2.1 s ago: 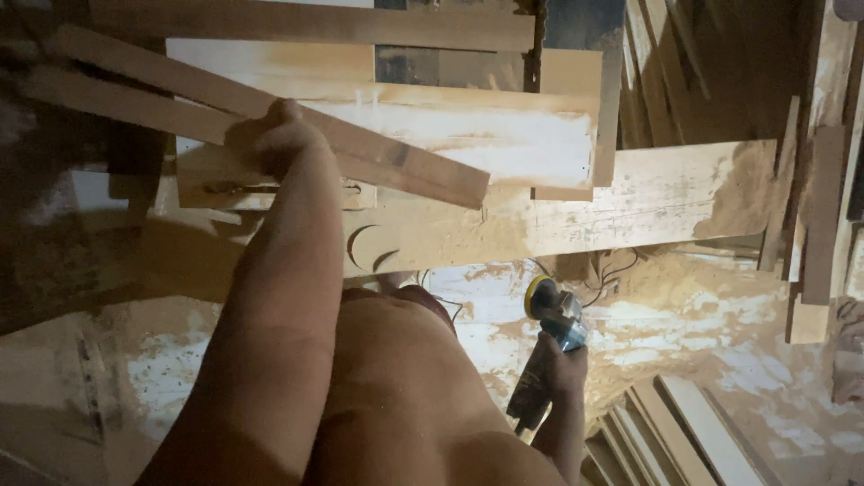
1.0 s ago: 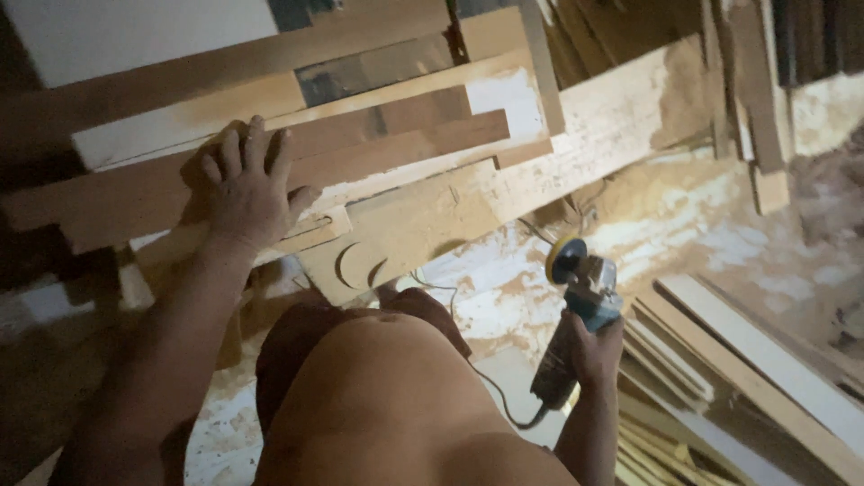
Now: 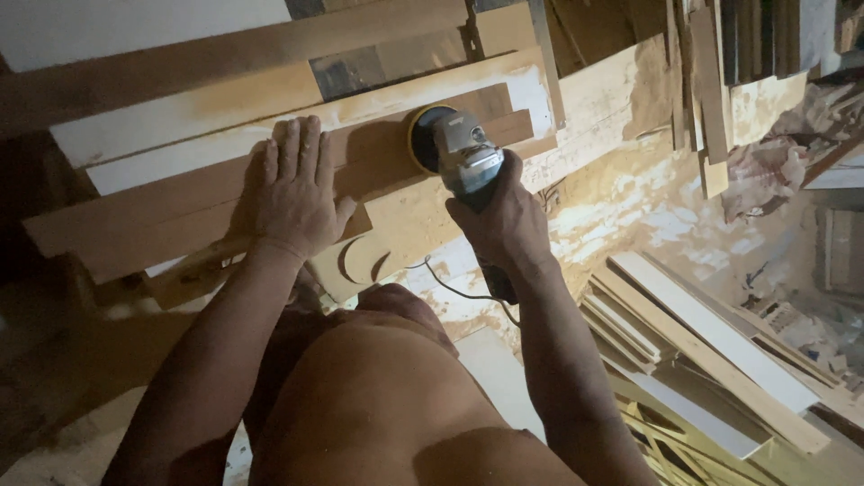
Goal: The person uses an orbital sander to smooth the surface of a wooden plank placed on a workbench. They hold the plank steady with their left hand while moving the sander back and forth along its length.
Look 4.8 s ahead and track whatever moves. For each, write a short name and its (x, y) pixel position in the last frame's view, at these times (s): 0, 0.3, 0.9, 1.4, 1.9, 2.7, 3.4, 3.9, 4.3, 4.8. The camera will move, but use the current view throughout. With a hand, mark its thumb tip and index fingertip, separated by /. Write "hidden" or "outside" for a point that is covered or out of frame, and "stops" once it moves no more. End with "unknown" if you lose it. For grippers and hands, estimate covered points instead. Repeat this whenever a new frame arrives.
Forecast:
corded sander with yellow disc: (471, 173) (468, 175) (560, 149) (497, 184) (525, 175) (555, 139) (503, 141) (496, 134) (560, 131) (497, 140)
right hand: (450, 204)/(499, 160) (450, 208)/(494, 165) (536, 170)/(588, 148) (476, 215)/(522, 176) (504, 203)/(551, 168) (534, 162)/(584, 134) (483, 172)/(528, 137) (474, 165)/(520, 127) (540, 155)/(589, 129) (481, 168)/(520, 136)

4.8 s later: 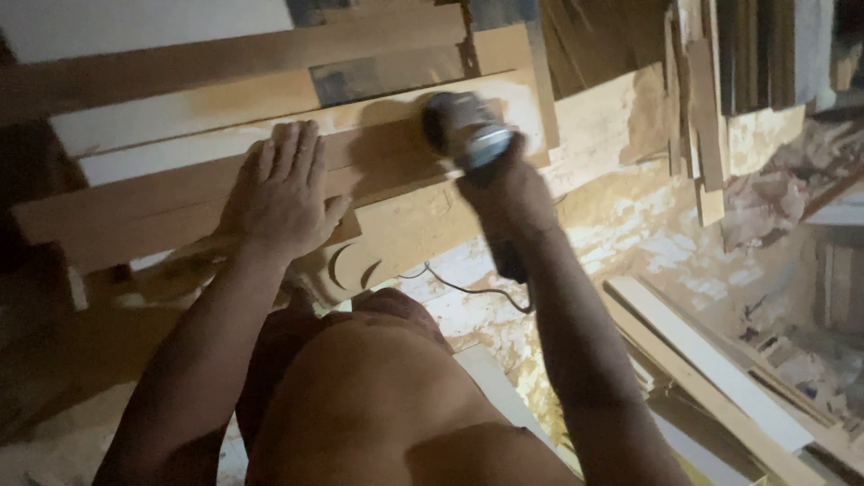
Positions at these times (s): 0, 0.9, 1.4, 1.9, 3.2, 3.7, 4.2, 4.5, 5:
corded sander with yellow disc: (482, 153) (539, 150) (500, 163) (604, 239) (534, 234) (481, 196) (480, 193) (544, 179) (459, 200)
narrow brown wooden plank: (263, 167) (269, 168) (271, 166) (278, 164) (294, 189) (297, 195) (295, 195) (295, 194) (302, 193)
left hand: (343, 201)/(322, 146) (343, 200)/(321, 142) (341, 201)/(322, 143) (327, 186)/(309, 133) (352, 198)/(340, 166) (354, 191)/(337, 169) (344, 201)/(340, 166) (345, 202)/(341, 166) (336, 200)/(338, 170)
right hand: (466, 180)/(505, 150) (517, 174)/(566, 150) (484, 193)/(523, 164) (585, 238)/(629, 237) (510, 252)/(564, 228) (462, 224)/(510, 186) (467, 223)/(507, 189) (523, 195)/(572, 176) (442, 238)/(485, 193)

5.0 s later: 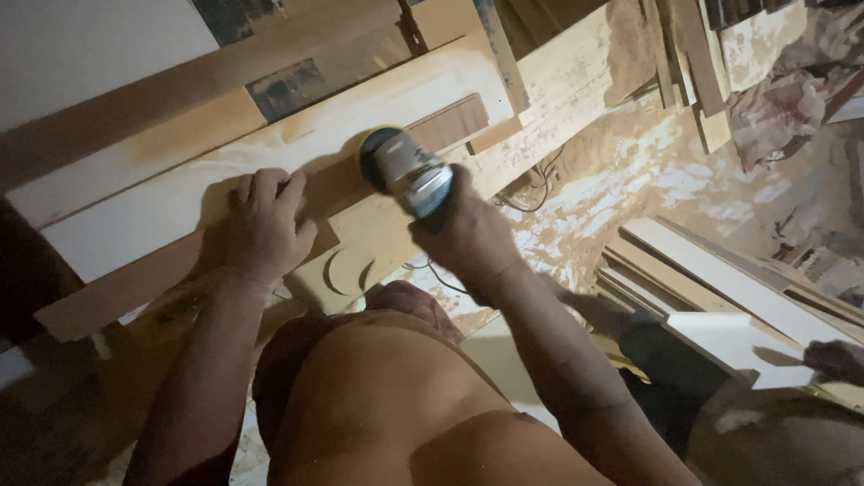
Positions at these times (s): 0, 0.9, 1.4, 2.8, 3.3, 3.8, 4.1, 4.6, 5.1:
corded sander with yellow disc: (424, 192) (584, 215) (584, 227) (361, 213) (457, 165) (506, 144) (407, 192) (507, 136) (489, 151)
narrow brown wooden plank: (270, 215) (270, 210) (295, 205) (281, 215) (273, 219) stops
left hand: (307, 214)/(301, 184) (300, 205)/(290, 183) (328, 189)/(317, 163) (275, 244)/(257, 219) (281, 234)/(248, 210) stops
right hand: (414, 234)/(450, 179) (570, 217)/(608, 209) (567, 232)/(607, 220) (355, 252)/(385, 191) (441, 194)/(482, 156) (485, 169)/(534, 137) (398, 234)/(433, 181) (492, 162)/(536, 131) (473, 176)/(517, 145)

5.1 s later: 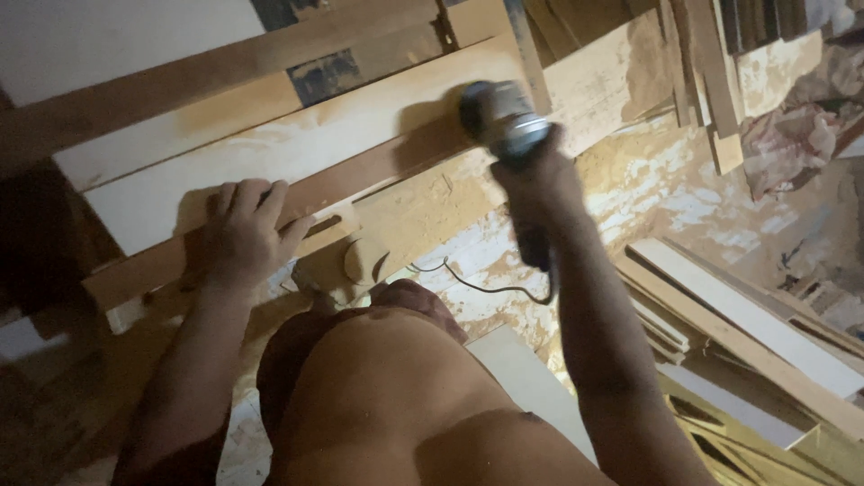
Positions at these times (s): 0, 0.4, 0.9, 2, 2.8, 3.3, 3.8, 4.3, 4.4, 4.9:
corded sander with yellow disc: (516, 144) (466, 165) (363, 206) (399, 194) (549, 149) (601, 250) (583, 309) (565, 272) (565, 271) (542, 253)
narrow brown wooden plank: (302, 197) (297, 199) (289, 206) (294, 203) (311, 195) (310, 190) (350, 152) (207, 146) (238, 184) (256, 210)
left hand: (305, 212)/(281, 188) (302, 231)/(272, 178) (192, 269)/(169, 237) (195, 268)/(171, 238) (187, 274)/(168, 240) (315, 208)/(304, 179) (363, 167)/(339, 141) (236, 160)/(230, 164) (257, 192)/(256, 188) (298, 224)/(293, 236)
right hand: (499, 168)/(543, 141) (455, 196)/(496, 161) (365, 246)/(391, 197) (386, 227)/(426, 190) (530, 168)/(572, 150) (587, 255)/(618, 247) (569, 304)/(601, 305) (553, 281)/(580, 274) (553, 278)/(579, 270) (521, 265)/(567, 234)

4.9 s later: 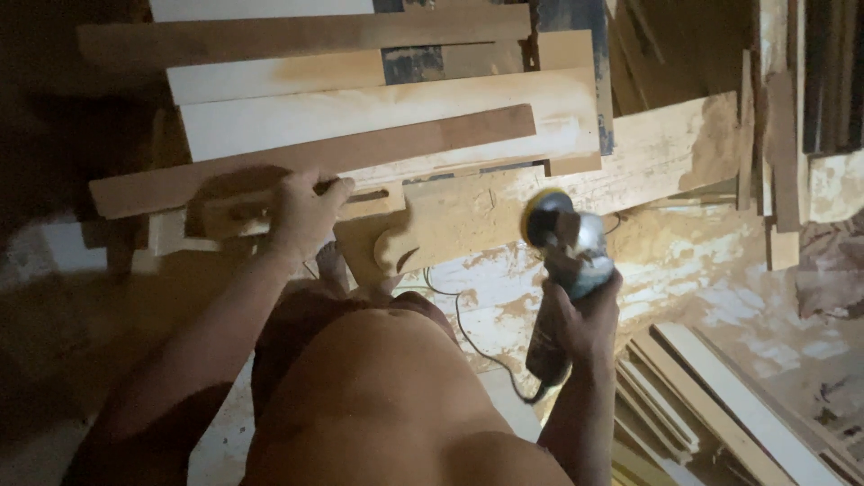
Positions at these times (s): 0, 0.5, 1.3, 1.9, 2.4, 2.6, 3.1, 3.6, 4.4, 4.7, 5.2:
corded sander with yellow disc: (574, 275) (462, 165) (544, 148) (498, 140) (517, 135) (563, 134) (466, 142) (546, 136) (598, 326) (587, 329) (586, 328)
narrow brown wooden plank: (317, 159) (307, 160) (298, 159) (303, 154) (306, 154) (309, 152) (306, 153) (309, 152) (321, 142) (315, 164) (325, 160)
left hand: (351, 183)/(342, 193) (348, 175)/(345, 151) (353, 156)/(346, 143) (352, 157)/(347, 146) (354, 156)/(350, 142) (355, 160)/(347, 147) (348, 157)/(345, 149) (355, 155)/(352, 146) (335, 152)/(338, 116) (334, 174)/(330, 143) (358, 155)/(349, 152)
right hand: (550, 281)/(602, 265) (445, 199)/(495, 149) (521, 162)/(575, 141) (479, 169)/(529, 134) (493, 163)/(543, 134) (539, 152)/(591, 134) (449, 174)/(498, 130) (522, 159)/(575, 133) (578, 319)/(622, 324) (571, 321)/(616, 328) (565, 325)/(613, 329)

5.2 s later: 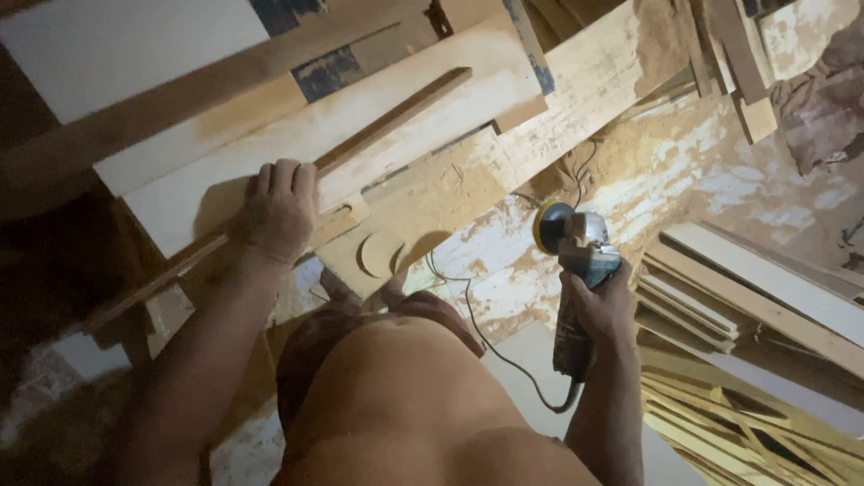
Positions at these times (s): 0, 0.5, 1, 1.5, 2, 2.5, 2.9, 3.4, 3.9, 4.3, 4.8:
corded sander with yellow disc: (586, 270) (585, 254) (436, 170) (350, 187) (391, 168) (454, 134) (504, 114) (436, 149) (502, 124) (499, 126) (468, 133)
narrow brown wooden plank: (283, 197) (292, 203) (290, 203) (300, 203) (290, 202) (285, 200) (282, 204) (284, 202) (281, 204) stops
left hand: (313, 181)/(303, 182) (330, 197)/(327, 185) (283, 228)/(251, 207) (278, 242)/(258, 215) (284, 225)/(252, 208) (286, 220)/(249, 207) (286, 220)/(251, 204) (287, 221)/(252, 204) (283, 221)/(252, 204) (280, 217)/(249, 206) (279, 219)/(247, 209)
right hand: (565, 274)/(613, 261) (567, 257)/(612, 238) (424, 206)/(461, 149) (354, 224)/(370, 164) (388, 205)/(413, 148) (444, 168)/(479, 120) (489, 141)/(532, 102) (428, 187)/(460, 132) (486, 154)/(528, 111) (483, 154)/(524, 114) (459, 168)/(495, 123)

